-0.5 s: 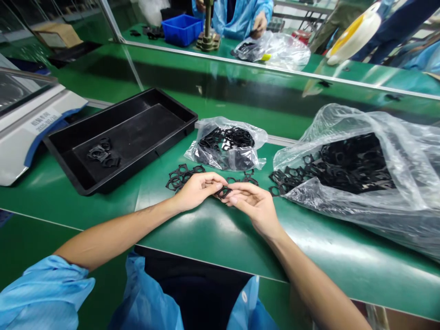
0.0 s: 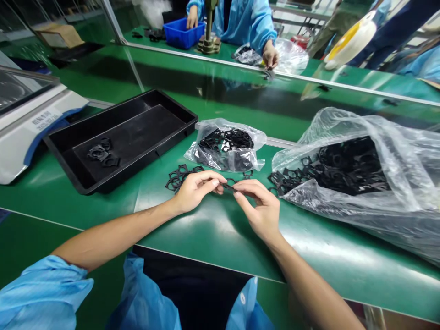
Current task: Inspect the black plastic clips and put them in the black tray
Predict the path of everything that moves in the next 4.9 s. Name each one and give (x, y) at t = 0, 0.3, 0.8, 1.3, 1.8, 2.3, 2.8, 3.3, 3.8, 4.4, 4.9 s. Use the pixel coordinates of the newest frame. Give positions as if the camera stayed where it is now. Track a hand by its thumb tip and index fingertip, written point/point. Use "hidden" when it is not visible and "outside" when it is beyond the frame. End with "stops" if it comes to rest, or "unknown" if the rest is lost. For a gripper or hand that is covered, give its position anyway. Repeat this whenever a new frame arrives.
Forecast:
black plastic clip: (228, 187) (230, 187) (228, 181) (103, 151) hidden hidden hidden hidden hidden hidden hidden
black plastic clip: hidden hidden hidden (231, 182) (229, 188) (232, 183) (220, 189) (224, 192) (224, 193) (225, 193) (228, 196)
left hand: (221, 179)/(225, 182) (221, 188)/(226, 184) (220, 176)/(227, 179) (105, 144)/(110, 142) (199, 172)/(200, 169) (224, 173)/(226, 172) (216, 177)/(219, 179) (221, 184)/(223, 185) (221, 186)/(223, 187) (222, 188)/(224, 190) (222, 190)/(226, 194)
right hand: (235, 191)/(232, 191) (236, 191)/(233, 191) (234, 186)/(231, 183) (237, 185)/(234, 180) (227, 190)/(225, 183) (231, 187)/(229, 177) (226, 193)/(229, 191) (226, 196)/(231, 195) (226, 197)/(232, 196) (227, 199)/(232, 195) (224, 195)/(229, 199)

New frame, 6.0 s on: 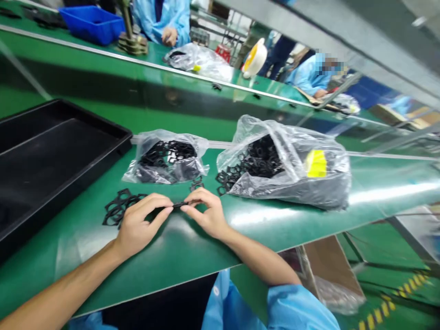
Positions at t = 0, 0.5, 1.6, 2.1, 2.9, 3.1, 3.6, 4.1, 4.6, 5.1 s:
left hand: (171, 206)/(174, 208) (170, 207)/(171, 207) (172, 200)/(176, 199) (172, 201)/(174, 201) (179, 200)/(175, 203) (176, 202)/(177, 204) (177, 205)/(177, 202) (175, 208)/(176, 206) (176, 218)/(174, 213) (178, 205)/(173, 204)
right hand: (180, 207)/(184, 205) (180, 208)/(189, 208) (185, 200)/(185, 194) (185, 202)/(182, 203) (179, 202)/(185, 201) (179, 202)/(184, 204) (178, 202)/(185, 210) (178, 203)/(184, 209) (176, 209)/(186, 215) (177, 201)/(188, 212)

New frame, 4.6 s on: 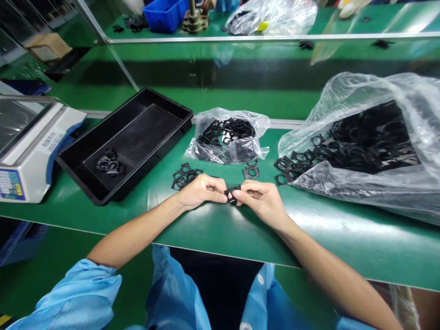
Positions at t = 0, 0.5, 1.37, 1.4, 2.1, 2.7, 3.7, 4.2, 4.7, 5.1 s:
black plastic clip: (232, 194) (232, 188) (233, 186) (233, 186) (230, 188) (229, 183) (232, 185) stops
left hand: (230, 203)/(227, 197) (232, 191)/(226, 189) (232, 185)/(229, 182) (232, 185)/(229, 182) (231, 183)/(232, 177) (231, 182)/(222, 181) (233, 187)/(227, 187) (232, 188)/(231, 189) (231, 184)/(228, 183) (232, 190)/(228, 190)
right hand: (231, 194)/(238, 203) (232, 187)/(241, 199) (233, 183)/(242, 192) (233, 183)/(241, 191) (230, 187)/(232, 194) (230, 187)/(230, 188) (235, 187)/(236, 193) (234, 187)/(236, 194) (234, 185)/(236, 197) (230, 189)/(235, 199)

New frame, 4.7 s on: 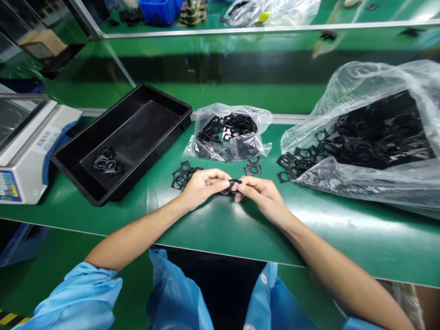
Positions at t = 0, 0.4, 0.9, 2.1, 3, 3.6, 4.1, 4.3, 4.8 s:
left hand: (233, 182)/(230, 182) (234, 189)/(230, 188) (232, 192)/(226, 191) (232, 190)/(231, 184) (230, 180)/(228, 174) (236, 181)/(234, 178) (233, 182)/(235, 182) (233, 183)/(234, 182) (230, 186)/(229, 185)
right hand: (236, 184)/(238, 195) (232, 187)/(237, 198) (231, 189)/(234, 197) (235, 187)/(239, 187) (240, 187)/(236, 187) (233, 187)/(235, 187) stops

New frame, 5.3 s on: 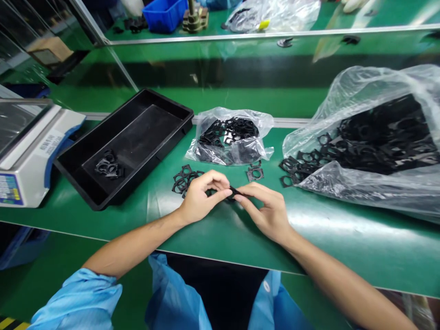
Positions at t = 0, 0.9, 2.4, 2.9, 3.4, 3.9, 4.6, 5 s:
black plastic clip: (233, 193) (239, 188) (239, 186) (234, 184) (114, 160) hidden hidden hidden
black plastic clip: hidden hidden hidden hidden (255, 174) (250, 182) (238, 189) (236, 187)
left hand: (232, 190)/(230, 184) (234, 196)/(237, 191) (235, 186)/(235, 183) (234, 180)/(236, 178) (112, 151)/(107, 154) (214, 184)/(218, 179) (234, 192)/(240, 184) (235, 191)/(237, 182)
right hand: (235, 195)/(231, 194) (242, 182)/(246, 185) (239, 186)/(237, 185) (237, 187)/(234, 183) (252, 175)/(248, 169) (244, 185)/(241, 180) (239, 185)/(240, 182) (238, 186)/(243, 185)

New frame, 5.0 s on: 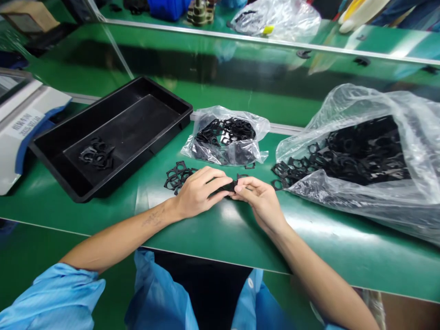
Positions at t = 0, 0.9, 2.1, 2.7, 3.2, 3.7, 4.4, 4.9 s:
left hand: (229, 191)/(232, 182) (227, 191)/(235, 185) (224, 186)/(221, 184) (224, 186)/(222, 186) (221, 184)/(228, 185) (224, 185)/(227, 183) (225, 193)/(227, 195) (227, 199)/(230, 198)

